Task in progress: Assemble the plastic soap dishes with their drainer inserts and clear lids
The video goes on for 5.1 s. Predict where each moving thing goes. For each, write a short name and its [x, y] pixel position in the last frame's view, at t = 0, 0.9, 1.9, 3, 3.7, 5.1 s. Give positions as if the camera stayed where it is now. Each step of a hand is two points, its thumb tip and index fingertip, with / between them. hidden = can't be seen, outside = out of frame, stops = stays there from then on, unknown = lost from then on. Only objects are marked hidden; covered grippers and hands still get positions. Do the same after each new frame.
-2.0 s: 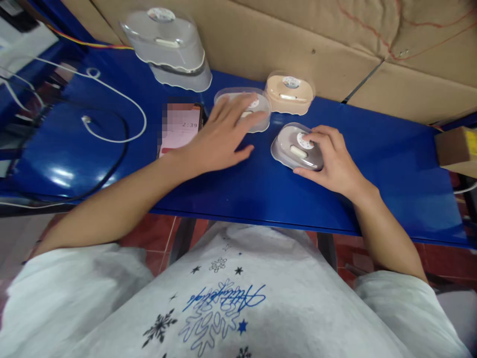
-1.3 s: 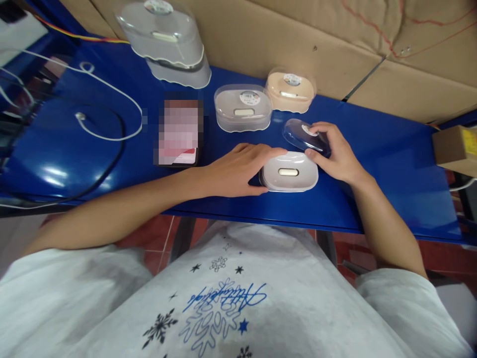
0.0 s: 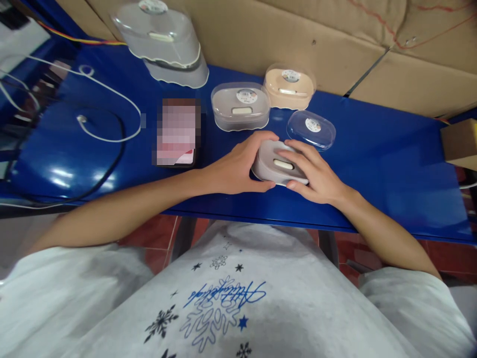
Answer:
clear soap dish lid with sticker: [312, 129] [312, 129] [312, 129] [312, 129] [312, 129] [269, 167]
grey drainer insert: [282, 164] [291, 148] [295, 147] [288, 153] [271, 160] [268, 169]
cream soap dish base: hidden [276, 194] [269, 181] [266, 175] [264, 182] hidden
left hand: [273, 186]/[280, 140] [255, 209]/[279, 180] [275, 150]/[267, 162] [261, 152]/[267, 151] [267, 137]/[272, 146] [266, 129]/[270, 152]
right hand: [285, 189]/[275, 155] [291, 168]/[289, 138] [276, 204]/[269, 205] [300, 172]/[289, 158] [285, 187]/[271, 171] [283, 197]/[274, 170]

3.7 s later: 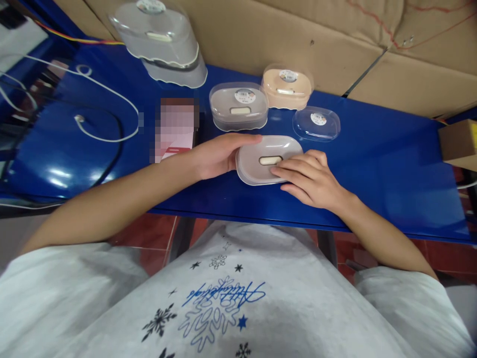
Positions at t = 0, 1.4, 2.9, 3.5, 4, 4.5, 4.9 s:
clear soap dish lid with sticker: [316, 123] [268, 166] [266, 144] [259, 132] [252, 123] stops
grey drainer insert: [269, 160] [266, 168] [267, 150] [259, 139] [252, 133] stops
clear soap dish lid with sticker: [288, 82] [288, 82] [288, 82] [303, 110] [292, 130] [277, 159] [277, 155]
peach drainer insert: [287, 91] [287, 91] [287, 91] [300, 119] [289, 137] [274, 162] [275, 159]
left hand: [265, 136]/[270, 146] [264, 129]/[269, 152] [259, 163]/[268, 143] [256, 151]/[260, 130] [273, 157]/[275, 140] [256, 115]/[286, 145] [255, 114]/[289, 136]
right hand: [283, 187]/[270, 171] [281, 197]/[273, 170] [298, 139]/[290, 108] [298, 142]/[313, 107] unknown

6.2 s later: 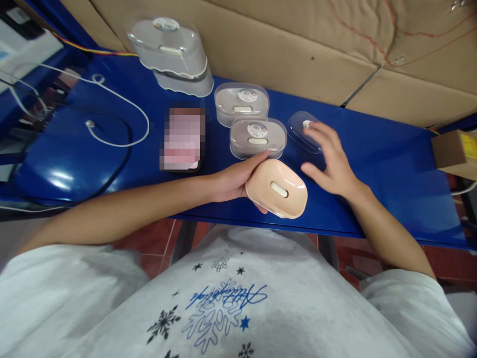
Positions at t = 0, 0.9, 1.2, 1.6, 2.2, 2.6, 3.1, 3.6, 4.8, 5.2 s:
clear soap dish lid with sticker: [258, 134] [258, 134] [258, 134] [258, 134] [249, 123] [241, 113] stops
grey drainer insert: [258, 141] [258, 141] [258, 141] [258, 141] [249, 131] [241, 122] stops
clear soap dish lid with sticker: [306, 130] [315, 119] stops
peach drainer insert: [277, 189] [292, 178] [314, 148] [307, 154] [306, 152] [307, 146] [308, 145] [308, 145] [274, 164] [274, 160]
cream soap dish base: hidden [283, 196] [284, 212] [275, 201] [274, 178] [271, 168] [272, 169] [270, 169] [267, 185] [270, 181]
grey soap dish with clear lid: [241, 102] [241, 102] [241, 102] [241, 102] [239, 93] [236, 84] stops
left hand: [272, 150]/[289, 179] [282, 203]/[301, 169] [273, 201]/[283, 172] [266, 178]/[274, 182] [252, 163]/[263, 158] [251, 160]/[260, 152] [264, 149]/[263, 147] [271, 143]/[276, 150] [275, 150]/[279, 147] [271, 150]/[273, 142]
right hand: [298, 174]/[299, 132] [304, 196]/[289, 155] [316, 162]/[305, 133] [296, 167]/[301, 145] [290, 172]/[287, 149] [298, 158]/[293, 151] [277, 195]/[270, 177] [282, 196]/[278, 187] [280, 189]/[269, 176] [291, 176]/[285, 150]

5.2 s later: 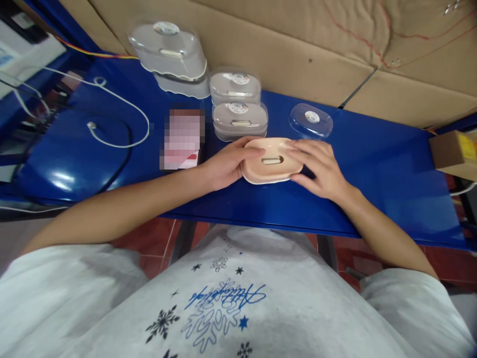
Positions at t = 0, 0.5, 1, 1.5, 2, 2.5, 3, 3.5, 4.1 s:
clear soap dish lid with sticker: [311, 120] [311, 120] [304, 136] [281, 158] [270, 171] [272, 169] [272, 169] [273, 165] [273, 162]
peach drainer insert: [272, 160] [270, 163] [269, 167] [269, 167] [269, 174] [270, 173] stops
left hand: [269, 150]/[272, 143] [268, 145]/[268, 147] [268, 146]/[269, 150] [265, 133]/[272, 150] [274, 145]/[277, 157] [275, 149]/[280, 153] [272, 144]/[281, 154] [266, 140]/[278, 154] [266, 140]/[278, 154]
right hand: [290, 176]/[283, 151] [295, 165]/[293, 133] [298, 152]/[311, 125] [295, 180]/[295, 142] [283, 197]/[274, 168] [281, 196]/[272, 166] [280, 201]/[274, 165] [277, 199]/[278, 165] [280, 205]/[284, 158]

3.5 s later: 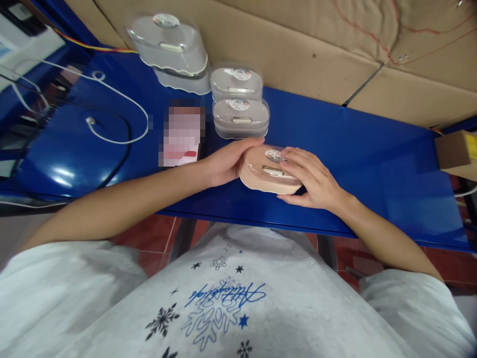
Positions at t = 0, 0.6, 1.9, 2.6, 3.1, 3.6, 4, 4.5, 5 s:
clear soap dish lid with sticker: [274, 164] [275, 161] [277, 157] [276, 169] [275, 171] [277, 169] [277, 168] [289, 157] [318, 126]
peach drainer insert: [271, 172] [273, 170] [274, 167] [271, 176] [270, 179] [273, 175] [276, 171] [287, 160] [316, 133]
left hand: [267, 138]/[280, 152] [268, 138]/[279, 152] [256, 118]/[281, 145] [261, 131]/[274, 162] [268, 134]/[270, 164] [264, 137]/[273, 151] [275, 147]/[281, 150] [267, 145]/[268, 138] [248, 138]/[249, 103]
right hand: [277, 198]/[279, 163] [280, 205]/[286, 157] [283, 188]/[297, 156] [281, 217]/[281, 164] [285, 208]/[277, 170] [280, 215]/[280, 173] [280, 200]/[275, 176] [291, 183]/[288, 155] [316, 152]/[323, 122]

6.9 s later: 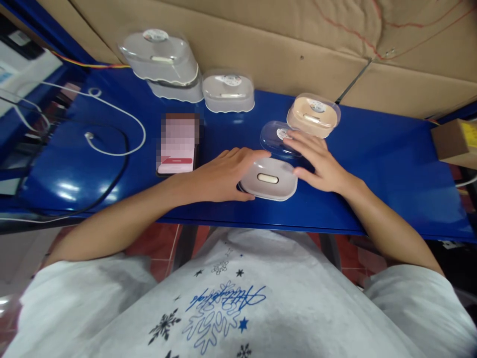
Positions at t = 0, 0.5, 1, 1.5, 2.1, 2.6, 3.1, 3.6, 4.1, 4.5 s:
clear soap dish lid with sticker: [281, 138] [284, 118] stops
grey drainer insert: [268, 178] [270, 170] [283, 153] [281, 149] [283, 149] [283, 149] [280, 151] [267, 167] [263, 162] [264, 173]
cream soap dish base: hidden hidden [269, 177] [274, 194] [271, 194] [269, 181] [265, 185] [260, 190] hidden hidden
left hand: [251, 197]/[270, 157] [257, 195]/[269, 143] [256, 191]/[263, 145] [253, 211]/[257, 205] [261, 146]/[247, 163] [259, 135]/[278, 182] [258, 140]/[283, 181] [249, 124]/[283, 159] [252, 130]/[277, 146] [263, 140]/[263, 160]
right hand: [290, 176]/[280, 141] [280, 190]/[269, 171] [291, 170]/[283, 153] [286, 173]/[280, 148] [275, 214]/[272, 208] [276, 208]/[275, 208] [285, 170]/[279, 157] [280, 195]/[267, 180] [278, 191]/[263, 174] [290, 154]/[291, 131]

